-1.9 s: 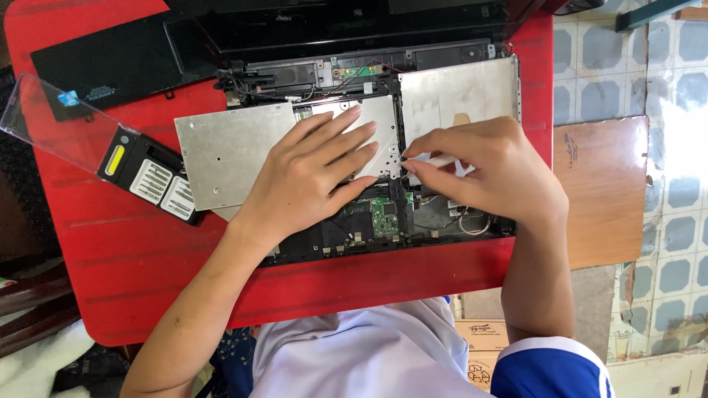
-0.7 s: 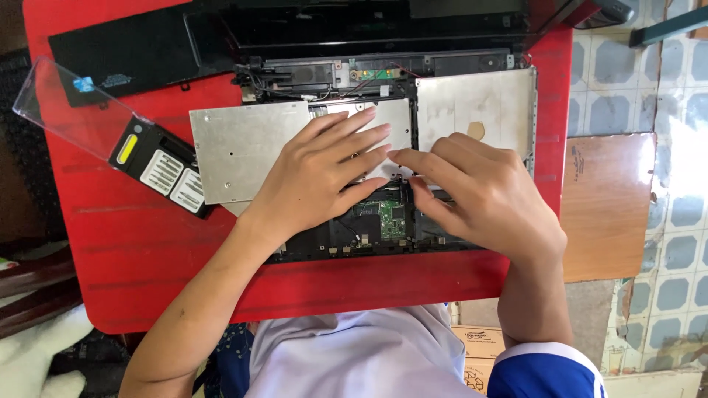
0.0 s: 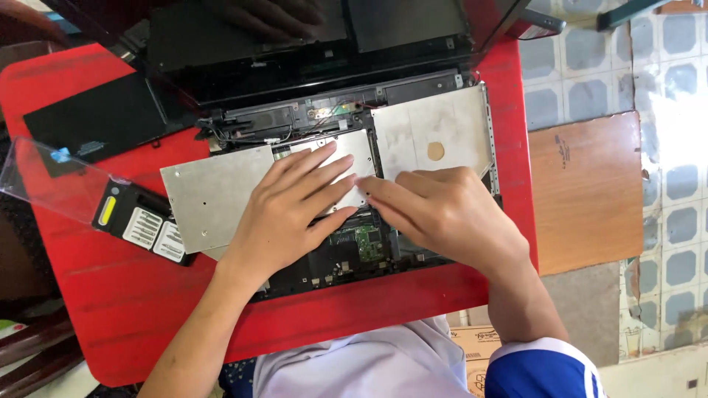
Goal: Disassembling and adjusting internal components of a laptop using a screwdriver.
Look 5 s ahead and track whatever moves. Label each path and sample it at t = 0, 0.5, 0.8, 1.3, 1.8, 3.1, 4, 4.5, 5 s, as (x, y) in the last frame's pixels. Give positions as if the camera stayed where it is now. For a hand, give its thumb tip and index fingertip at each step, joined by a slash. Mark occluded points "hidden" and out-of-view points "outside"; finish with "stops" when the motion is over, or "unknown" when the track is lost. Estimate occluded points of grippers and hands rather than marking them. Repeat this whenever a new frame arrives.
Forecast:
right hand: (372, 198)/(368, 185) (383, 193)/(365, 176) (382, 185)/(364, 170) (377, 191)/(352, 180) (379, 195)/(364, 184) (370, 185)/(367, 168) (368, 187)/(363, 184) (369, 195)/(369, 176) (362, 204)/(363, 194)

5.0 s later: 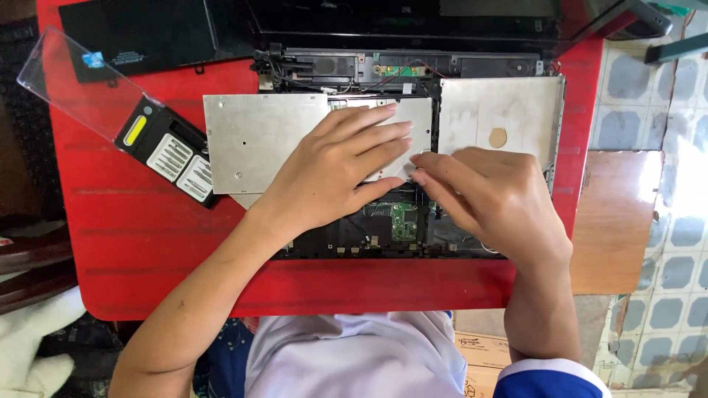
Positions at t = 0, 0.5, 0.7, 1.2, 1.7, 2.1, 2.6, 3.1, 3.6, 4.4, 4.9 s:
right hand: (419, 174)/(421, 164) (450, 157)/(434, 149) (455, 156)/(436, 148) (449, 150)/(439, 139) (447, 157)/(439, 136) (449, 153)/(433, 147) (451, 152)/(434, 144) (450, 149)/(438, 139) (444, 154)/(428, 146) (461, 147)/(439, 140) (452, 158)/(443, 128)

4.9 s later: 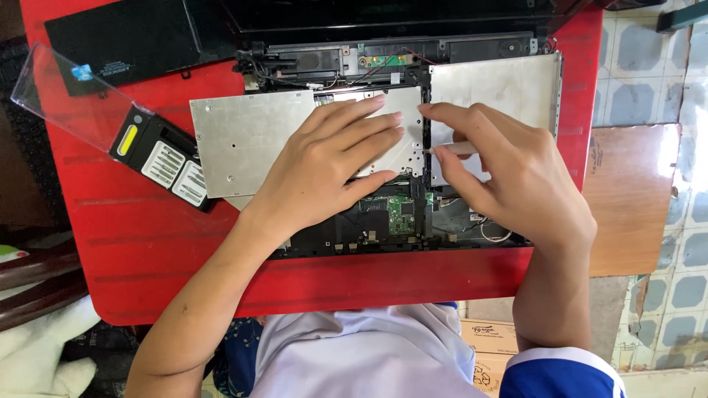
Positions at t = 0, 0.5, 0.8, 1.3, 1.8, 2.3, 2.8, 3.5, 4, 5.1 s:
white precision screwdriver: (460, 148) (462, 149) (465, 147) (467, 147) (489, 133) (464, 212) (461, 211) (469, 202) (449, 206) (419, 129)
left hand: (395, 171)/(401, 134) (394, 172)/(400, 136) (393, 172)/(399, 136) (393, 173)/(399, 137) (392, 171)/(397, 138) (396, 173)/(399, 136) (397, 171)/(403, 137) (395, 184)/(398, 146) (393, 185)/(400, 145) (354, 182)/(359, 120)
right hand: (441, 148)/(430, 117) (443, 144)/(426, 127) (444, 144)/(430, 122) (448, 146)/(431, 122) (474, 127)/(467, 104) (453, 203)/(426, 155) (451, 210)/(420, 162) (464, 199)/(420, 155) (441, 205)/(405, 158) (424, 193)/(411, 155)

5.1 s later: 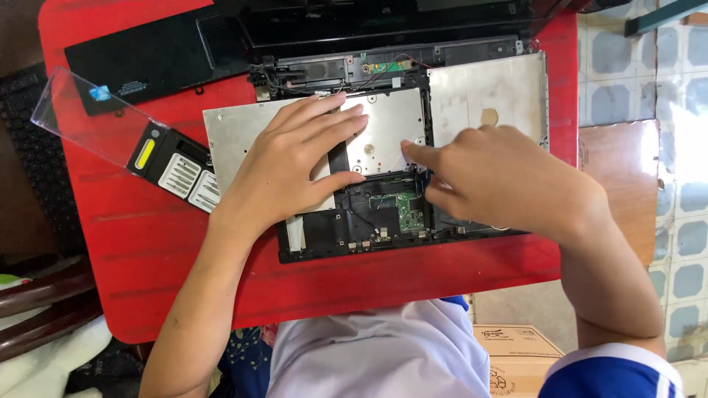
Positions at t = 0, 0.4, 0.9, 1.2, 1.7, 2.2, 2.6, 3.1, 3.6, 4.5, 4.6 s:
white precision screwdriver: (424, 121) (407, 77) (392, 70) hidden hidden hidden hidden (371, 69) (361, 84) (345, 110) hidden
left hand: (364, 178)/(366, 119) (363, 172)/(367, 117) (366, 176)/(361, 127) (369, 183)/(365, 136) (372, 184)/(368, 138) (372, 182)/(369, 142) (373, 181)/(371, 140) (372, 182)/(370, 142) (366, 169)/(358, 150) (357, 150)/(355, 141) (356, 151)/(350, 140)
right hand: (431, 184)/(414, 152) (374, 73)/(357, 51) (373, 71)/(359, 51) (358, 77)/(385, 76) (380, 95)/(348, 77) (378, 66)/(383, 77) (370, 78)/(372, 90) (378, 71)/(375, 75) (388, 87)/(375, 102) (359, 110)/(356, 111) (356, 110)/(345, 112)

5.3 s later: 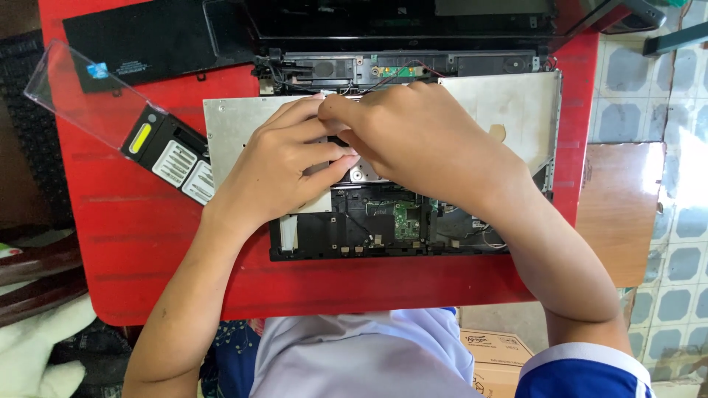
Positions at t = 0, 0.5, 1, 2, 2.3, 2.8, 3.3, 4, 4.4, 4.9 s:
white precision screwdriver: hidden hidden (354, 141) hidden hidden hidden hidden hidden hidden (403, 153)
left hand: (353, 155)/(345, 159) (355, 157)/(349, 159) (363, 183)/(355, 153) (360, 186)/(341, 161) (359, 187)/(345, 163) (359, 187)/(360, 153) (360, 185)/(356, 157) (360, 185)/(359, 153) (362, 183)/(363, 161) (358, 183)/(358, 150)
right hand: (357, 129)/(348, 123) (363, 133)/(328, 110) (368, 156)/(342, 132) (346, 150)/(365, 149) (353, 161)/(350, 145) (348, 152)/(354, 143) (353, 155)/(351, 140) (384, 159)/(375, 148) (351, 157)/(354, 128) (383, 156)/(373, 133)

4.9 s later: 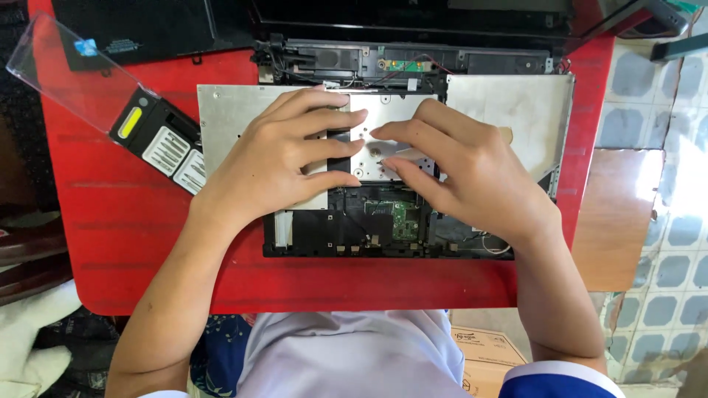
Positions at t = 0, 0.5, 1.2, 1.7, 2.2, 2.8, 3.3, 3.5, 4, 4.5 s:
white precision screwdriver: (409, 155) hidden hidden hidden (396, 179) (397, 171) hidden hidden hidden hidden
right hand: (388, 157)/(379, 132) (396, 160)/(375, 150) (383, 171)/(372, 168) (380, 173)/(374, 163) (382, 173)/(366, 154) (377, 171)/(368, 137) (367, 171)/(357, 157) (368, 170)/(347, 155) (372, 177)/(360, 162) (377, 179)/(346, 158)

